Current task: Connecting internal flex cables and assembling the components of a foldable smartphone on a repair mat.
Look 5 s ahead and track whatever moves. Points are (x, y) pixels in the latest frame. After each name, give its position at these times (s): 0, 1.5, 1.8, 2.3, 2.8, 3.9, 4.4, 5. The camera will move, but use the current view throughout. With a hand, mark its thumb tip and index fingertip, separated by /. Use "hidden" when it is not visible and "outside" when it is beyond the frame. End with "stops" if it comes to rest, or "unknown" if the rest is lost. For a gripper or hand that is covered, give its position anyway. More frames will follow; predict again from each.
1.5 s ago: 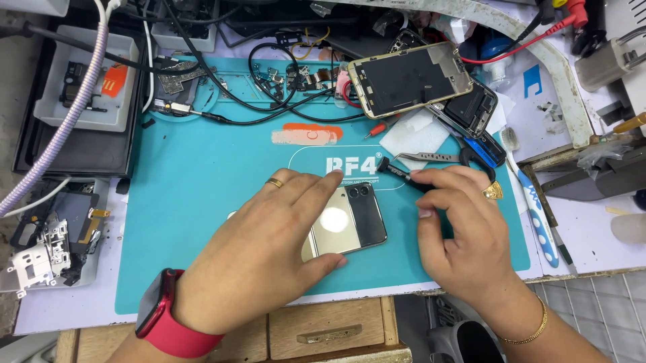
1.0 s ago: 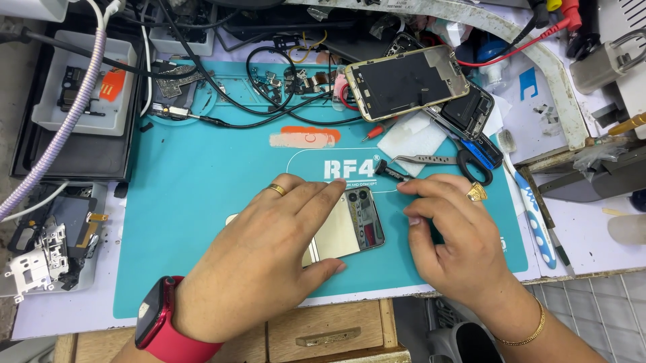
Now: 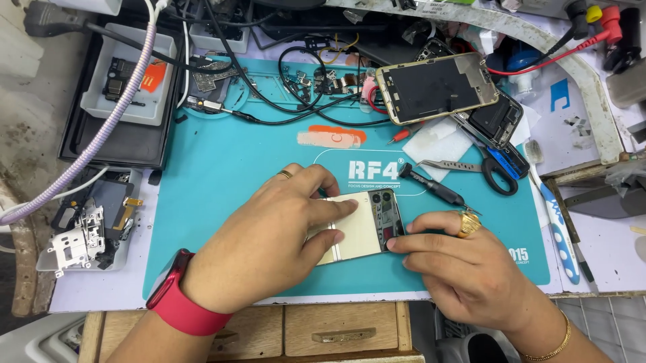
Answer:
cream foldable smartphone: (338, 228) (335, 228) (335, 228) (335, 228) (332, 229) (334, 232) (345, 240) (325, 167)
left hand: (340, 235)/(355, 213) (360, 257)/(363, 212) (366, 262)/(368, 204) (353, 253)/(367, 212) (325, 279)/(333, 211) (334, 279)/(333, 202) (341, 277)/(334, 191) (309, 135)/(331, 127)
right hand: (425, 260)/(413, 266) (435, 231)/(425, 230) (438, 227)/(429, 227) (445, 222)/(436, 221) (378, 269)/(370, 221) (379, 262)/(348, 188) (373, 251)/(375, 222) (455, 32)/(464, 17)

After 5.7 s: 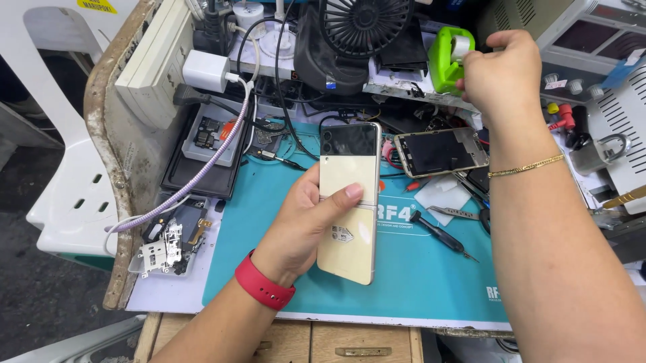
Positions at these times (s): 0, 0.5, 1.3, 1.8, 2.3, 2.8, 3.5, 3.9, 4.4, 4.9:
cream foldable smartphone: (348, 204) (354, 215) (349, 212) (351, 211) (354, 213) (357, 238) (371, 196) (343, 169) (333, 183) (305, 169)
piece of clear tape: hidden (469, 68) (472, 82) (396, 164) (390, 171) (398, 188) hidden hidden hidden hidden
left hand: (360, 189)/(360, 169) (346, 171)/(355, 185) (354, 176)/(361, 170) (358, 180)/(358, 168) (371, 190)/(365, 167) (377, 206)/(372, 182) (341, 174)/(358, 163) (334, 171)/(323, 138) (355, 184)/(335, 161) (335, 175)/(328, 153)
right hand: (474, 56)/(488, 43) (481, 67)/(486, 58) (476, 83)/(474, 89) (397, 193)/(401, 132) (386, 194)/(396, 135) (398, 215)/(399, 169) (407, 158)/(400, 166) (373, 189)/(370, 159) (373, 197)/(383, 195) (373, 225)/(366, 209)

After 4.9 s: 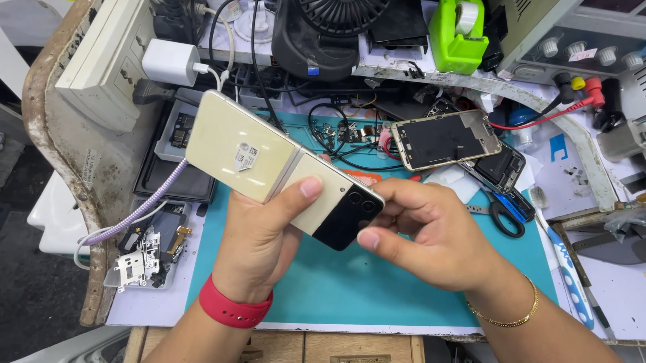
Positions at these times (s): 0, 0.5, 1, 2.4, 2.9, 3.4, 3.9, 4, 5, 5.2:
cream foldable smartphone: (287, 172) (286, 174) (293, 174) (341, 192) (335, 189) (345, 172) (339, 173) (330, 171) (328, 179) (328, 178)
piece of clear tape: hidden hidden hidden (472, 37) (455, 71) (391, 162) (382, 160) (386, 154) (368, 174) (365, 174)
left hand: (315, 182)/(308, 155) (322, 189)/(304, 147) (340, 189)/(337, 180) (356, 214)/(343, 151) (348, 205)/(338, 148) (342, 201)/(343, 139) (347, 198)/(332, 140) (341, 192)/(323, 136) (344, 192)/(328, 145) (344, 191)/(328, 145)
right hand: (362, 236)/(356, 216) (358, 233)/(356, 223) (350, 236)/(353, 232) (470, 39)/(476, 45) (461, 69)/(462, 72) (380, 183)/(408, 140) (372, 186)/(399, 142) (384, 171)/(398, 143) (367, 200)/(370, 145) (364, 202)/(370, 141)

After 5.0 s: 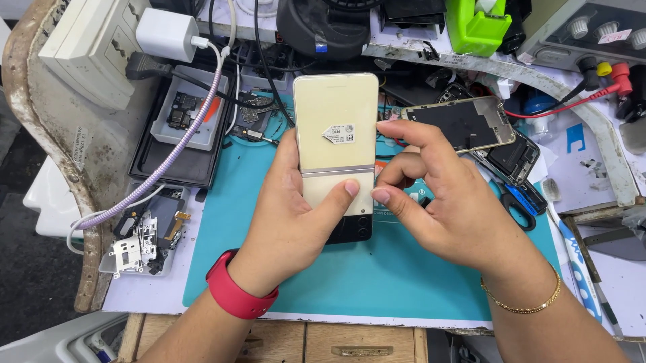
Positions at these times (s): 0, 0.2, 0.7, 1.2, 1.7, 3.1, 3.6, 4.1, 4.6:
cream foldable smartphone: (337, 166) (337, 165) (337, 167) (344, 175) (332, 169) (337, 186) (337, 185) (342, 186) (346, 186)
piece of clear tape: (380, 161) (376, 162) (382, 170) (375, 193) hidden hidden hidden hidden hidden
piece of clear tape: hidden hidden hidden hidden hidden (490, 23) (452, 71) (383, 155) (381, 149)
left hand: (354, 180)/(337, 130) (354, 179)/(337, 130) (343, 178)/(335, 122) (339, 182)/(352, 139) (335, 159)/(335, 132) (347, 167)/(351, 139) (344, 165)/(346, 133) (348, 171)/(348, 155) (351, 175)/(351, 160)
right hand: (377, 190)/(383, 130) (374, 191)/(383, 126) (384, 198)/(388, 138) (385, 208)/(344, 183) (358, 200)/(375, 201) (488, 27)/(492, 35) (451, 85)/(457, 82) (383, 166)/(400, 138) (367, 164)/(388, 136)

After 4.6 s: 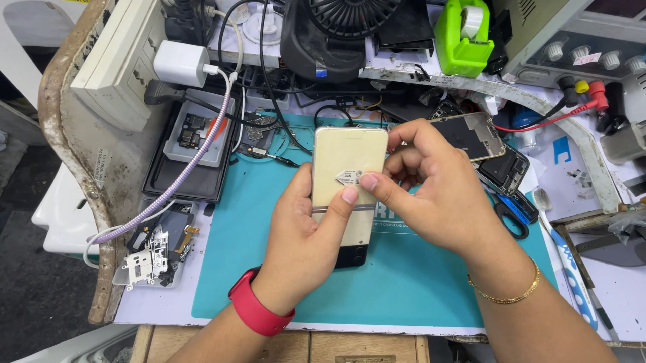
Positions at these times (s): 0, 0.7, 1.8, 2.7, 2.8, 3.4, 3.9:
cream foldable smartphone: (346, 200) (349, 212) (315, 178) (336, 186) (338, 187) (340, 192) (340, 194)
left hand: (350, 189)/(350, 175) (347, 196)/(355, 161) (306, 160)/(299, 139) (350, 194)/(337, 148) (353, 197)/(340, 145) (356, 200)/(344, 151) (356, 200)/(344, 152)
right hand: (365, 179)/(384, 152) (388, 189)/(371, 189) (467, 69)/(469, 69) (488, 53)/(494, 49) (475, 52)/(479, 64) (480, 61)/(489, 63) (480, 51)/(483, 56)

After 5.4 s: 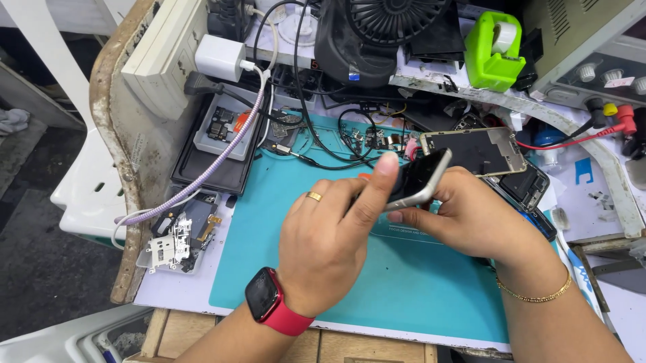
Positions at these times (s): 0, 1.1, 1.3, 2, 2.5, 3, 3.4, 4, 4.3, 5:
cream foldable smartphone: (409, 182) (340, 176) (339, 177) (341, 175) (337, 173) (337, 173) (355, 170) (366, 159) (376, 150) (360, 161)
left hand: (359, 192)/(387, 166) (356, 180)/(301, 116) (356, 180)/(300, 115) (360, 180)/(304, 114) (347, 174)/(316, 114) (337, 172)/(315, 126) (345, 173)/(337, 140) (358, 188)/(337, 155) (359, 182)/(344, 153) (356, 180)/(350, 188)
right hand: (393, 219)/(384, 212) (378, 212)/(387, 209) (376, 211)/(386, 206) (366, 209)/(374, 197) (389, 209)/(389, 223) (369, 205)/(348, 231) (378, 201)/(369, 202) (407, 160)/(390, 144) (416, 163)/(411, 148) (375, 219)/(392, 141)

